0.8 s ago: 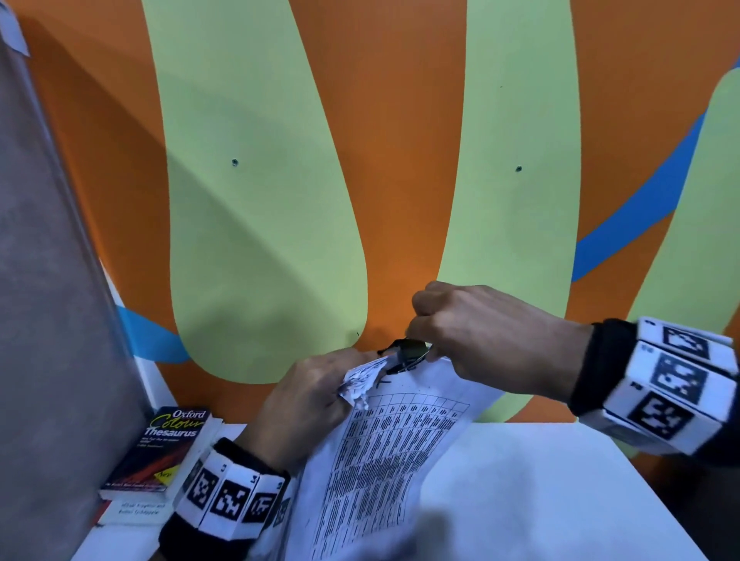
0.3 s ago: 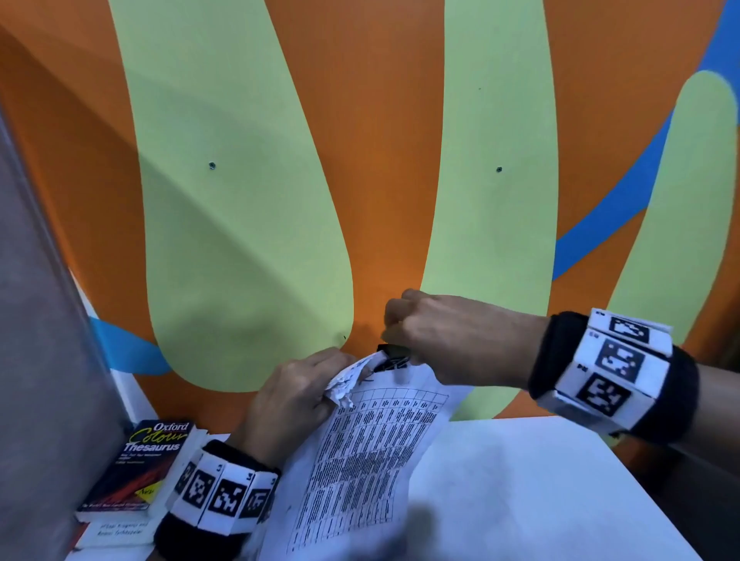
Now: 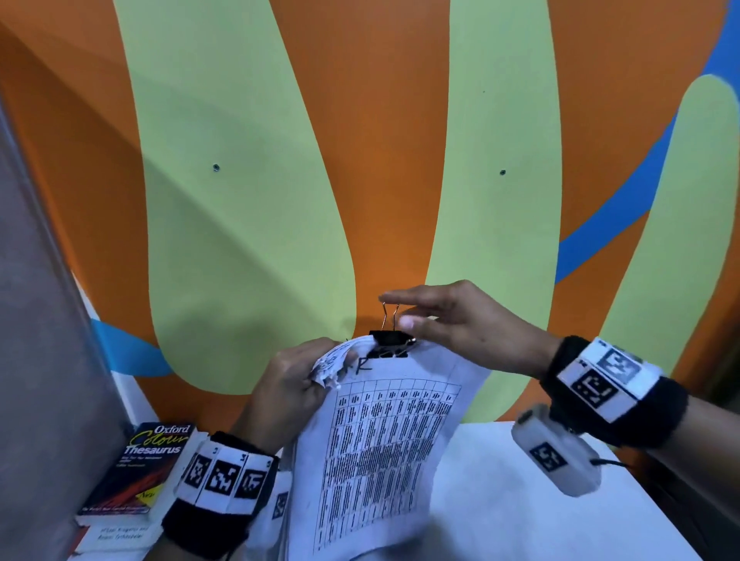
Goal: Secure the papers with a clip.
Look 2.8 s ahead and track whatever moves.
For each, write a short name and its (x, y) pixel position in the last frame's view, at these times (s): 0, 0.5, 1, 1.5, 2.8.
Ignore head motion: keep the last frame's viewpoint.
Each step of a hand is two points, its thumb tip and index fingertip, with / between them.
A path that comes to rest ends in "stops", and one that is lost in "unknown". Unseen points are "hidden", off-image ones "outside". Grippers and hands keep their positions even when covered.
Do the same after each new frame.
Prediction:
stack of printed papers: (376, 445) (392, 447) (393, 441) (380, 457) outside
black binder clip: (391, 341) (408, 358) (379, 340) (355, 355) (365, 457)
left hand: (353, 355)/(352, 362) (373, 359)/(358, 386) (351, 349)/(335, 359) (343, 449)/(332, 436) outside
right hand: (399, 328)/(382, 297) (389, 406)/(417, 378) (450, 362)/(462, 365) (445, 454)/(444, 433) outside

